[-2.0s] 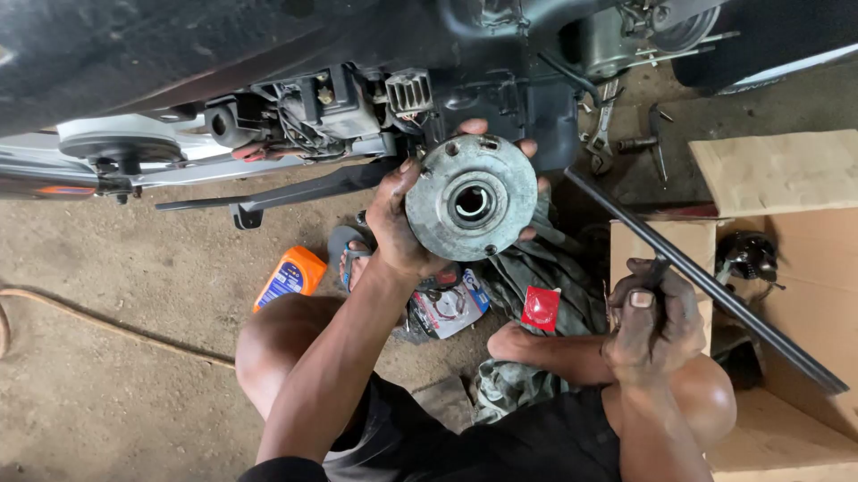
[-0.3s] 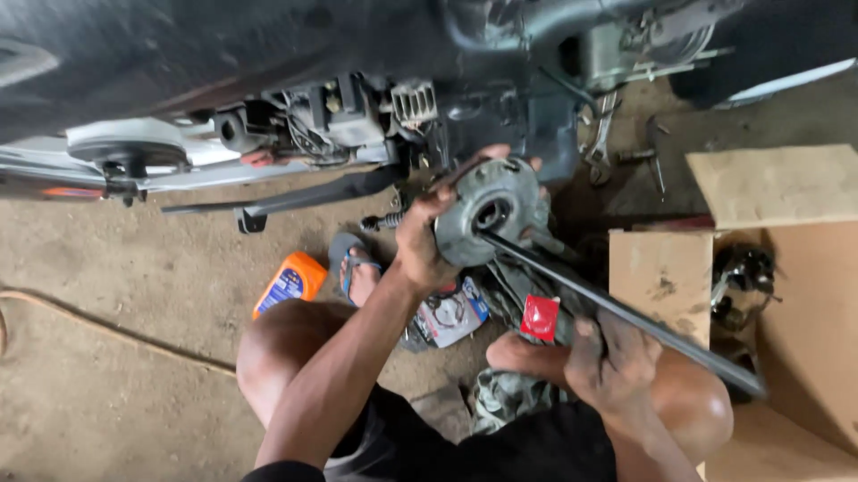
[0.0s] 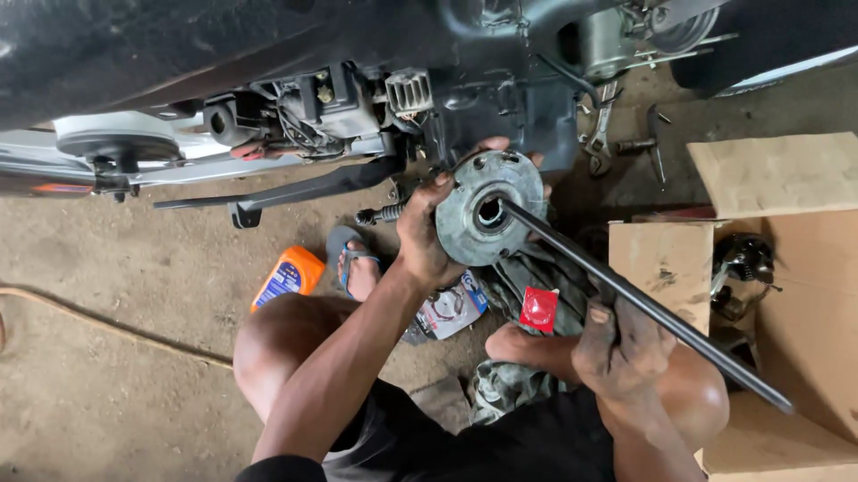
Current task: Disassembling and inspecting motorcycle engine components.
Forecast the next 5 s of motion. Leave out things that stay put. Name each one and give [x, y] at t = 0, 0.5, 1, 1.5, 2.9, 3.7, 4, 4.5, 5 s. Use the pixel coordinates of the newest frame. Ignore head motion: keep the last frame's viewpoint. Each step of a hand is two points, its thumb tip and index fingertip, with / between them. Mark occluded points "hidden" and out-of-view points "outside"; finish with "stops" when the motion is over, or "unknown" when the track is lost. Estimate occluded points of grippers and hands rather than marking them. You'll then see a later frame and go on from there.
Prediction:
large black T-handle wrench: [623, 292] [617, 284] [651, 330] [618, 293] [619, 243] [617, 278] [618, 292] [638, 293] [627, 303]
left hand: [444, 185]/[503, 142] [452, 195]/[513, 148] [446, 189]/[504, 145] [444, 193]/[500, 148] [440, 162]/[488, 134] [451, 180]/[507, 147] [449, 177]/[499, 148] [419, 168]/[494, 136] [431, 182]/[496, 136]
right hand: [508, 323]/[602, 303] [515, 322]/[589, 300] [496, 345]/[615, 284] [531, 313]/[573, 299] [603, 279]/[592, 252] [593, 314]/[580, 285] [505, 332]/[567, 322] [530, 335]/[627, 298] [499, 339]/[618, 310]

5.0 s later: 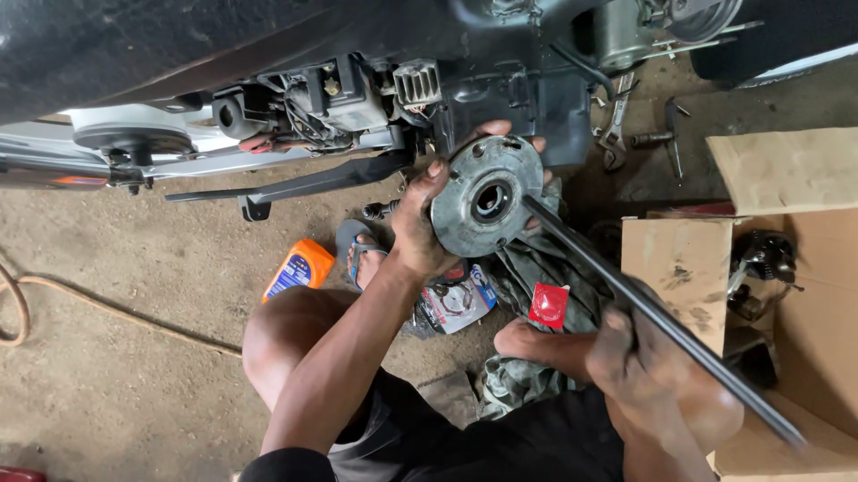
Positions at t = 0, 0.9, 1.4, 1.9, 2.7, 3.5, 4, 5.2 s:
round metal stator plate: [487, 197] [485, 196] [492, 206] [495, 205] [493, 217] [538, 242] [558, 239] [570, 248]
large black T-handle wrench: [638, 300] [628, 285] [633, 306] [616, 292] [615, 297] [701, 242] [718, 230] [747, 262]
left hand: [437, 172]/[505, 126] [449, 180]/[504, 127] [450, 186]/[511, 134] [446, 174]/[510, 133] [444, 176]/[507, 151] [488, 194]/[545, 173] [510, 185]/[563, 179] [550, 225]/[563, 180]
right hand: [505, 334]/[628, 307] [516, 323]/[607, 302] [501, 343]/[615, 325] [517, 326]/[593, 309] [540, 331]/[597, 300] [618, 277]/[630, 279] [640, 263]/[644, 269] [641, 279]/[661, 290]

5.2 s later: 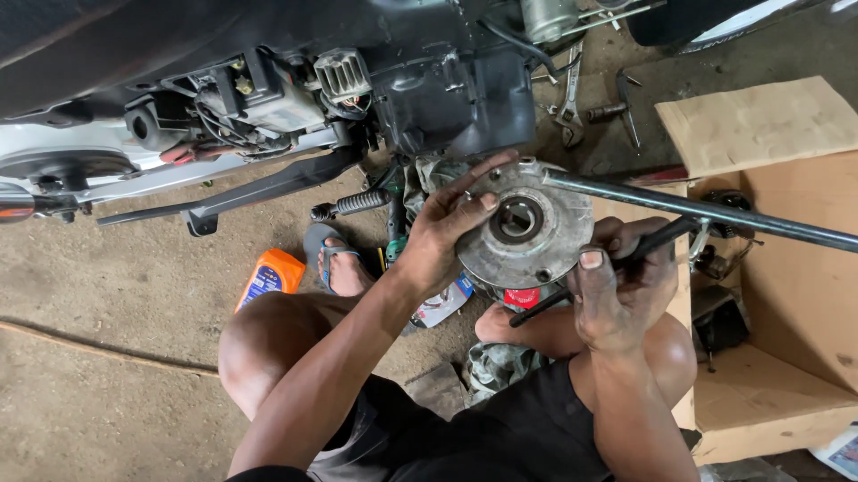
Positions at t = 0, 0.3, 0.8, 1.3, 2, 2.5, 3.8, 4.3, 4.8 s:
round metal stator plate: [523, 225] [516, 213] [500, 218] [504, 230] [475, 216] [441, 201] [447, 205] stops
large black T-handle wrench: [692, 217] [679, 225] [632, 257] [635, 265] [588, 209] [606, 234] [589, 273] stops
left hand: [498, 204]/[510, 158] [481, 200]/[486, 176] [470, 233]/[471, 218] [473, 237]/[481, 218] [414, 195]/[495, 138] [378, 180]/[462, 126] [385, 170]/[471, 133] [391, 171]/[477, 138] [391, 171]/[479, 138]
right hand: [594, 247]/[615, 256] [579, 241]/[611, 256] [562, 233]/[566, 234] [560, 235]/[571, 225] [537, 239]/[529, 220] [588, 257]/[574, 241] [561, 282]/[549, 264] stops

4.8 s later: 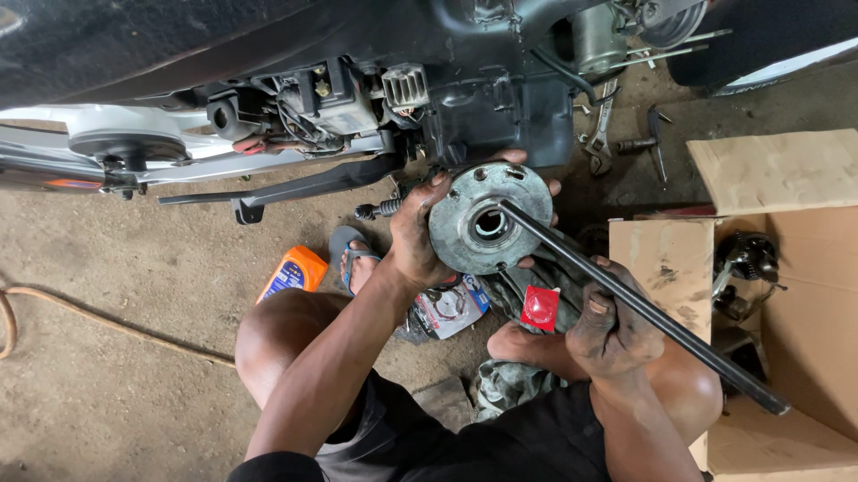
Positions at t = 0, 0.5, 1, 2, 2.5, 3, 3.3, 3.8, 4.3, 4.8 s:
round metal stator plate: [491, 217] [487, 216] [485, 207] [482, 202] [474, 201] [466, 199] [468, 199] [466, 202] [466, 196] [473, 194]
large black T-handle wrench: [619, 291] [618, 290] [600, 282] [611, 293] [611, 314] [584, 286] [620, 317] [632, 322] [594, 267] [609, 258]
left hand: [440, 177]/[522, 155] [439, 177]/[518, 153] [440, 182]/[509, 144] [434, 174]/[493, 125] [426, 180]/[485, 119] [430, 196]/[486, 132] [430, 197]/[490, 133] [431, 205]/[494, 137] [427, 179]/[486, 117] [416, 164]/[480, 112]
right hand: [589, 294]/[573, 280] [586, 292]/[570, 280] [582, 286]/[582, 263] [586, 288]/[584, 269] [593, 296]/[593, 275] [570, 286]/[569, 261] [555, 311]/[596, 310] [558, 319]/[593, 300] [576, 278]/[578, 259] [590, 269]/[589, 264]

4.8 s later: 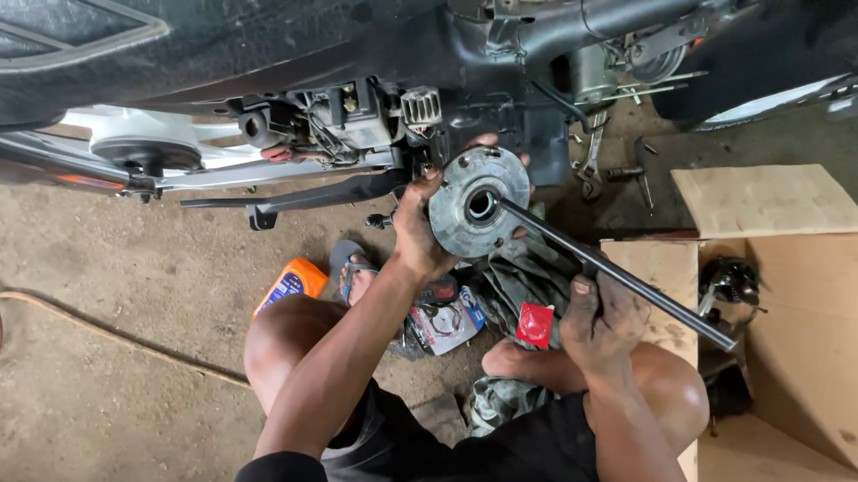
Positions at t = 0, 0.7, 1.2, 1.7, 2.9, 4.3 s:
round metal stator plate: [480, 202] [478, 200] [480, 199] [479, 215] [492, 216] [527, 244]
large black T-handle wrench: [603, 266] [609, 289] [580, 276] [589, 293] [605, 297] [648, 228]
left hand: [429, 172]/[488, 128] [442, 180]/[494, 133] [449, 189]/[497, 138] [444, 199]/[496, 143] [448, 191]/[511, 149] [493, 209]/[524, 191]
right hand: [586, 275]/[585, 272] [582, 291]/[576, 274] [571, 297]/[574, 274] [572, 298]/[568, 302] [580, 293]/[574, 282] [600, 241]/[604, 230]

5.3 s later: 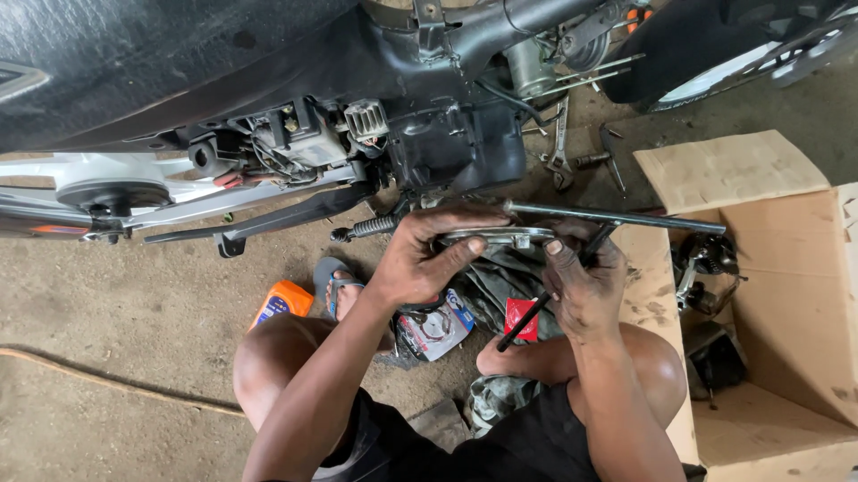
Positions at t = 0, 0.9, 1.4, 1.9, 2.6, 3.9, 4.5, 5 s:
round metal stator plate: [496, 237] [466, 231] [429, 200] [429, 174] [441, 176] [402, 174] [391, 161] [378, 152]
large black T-handle wrench: [609, 225] [583, 226] [556, 228] [530, 250] [541, 320] hidden hidden hidden
left hand: [477, 244]/[498, 224] [436, 205]/[447, 214] [395, 180]/[411, 182] [391, 154]/[406, 152] [405, 150]/[421, 150] [358, 149]/[375, 153] [348, 135]/[364, 140] [341, 127]/[356, 136]
right hand: [551, 238]/[556, 231] [568, 227]/[562, 214] [539, 229]/[539, 225] [510, 240]/[522, 241] [533, 315]/[540, 317] [519, 295]/[522, 287] [555, 248]/[556, 250] [549, 259]/[551, 262]

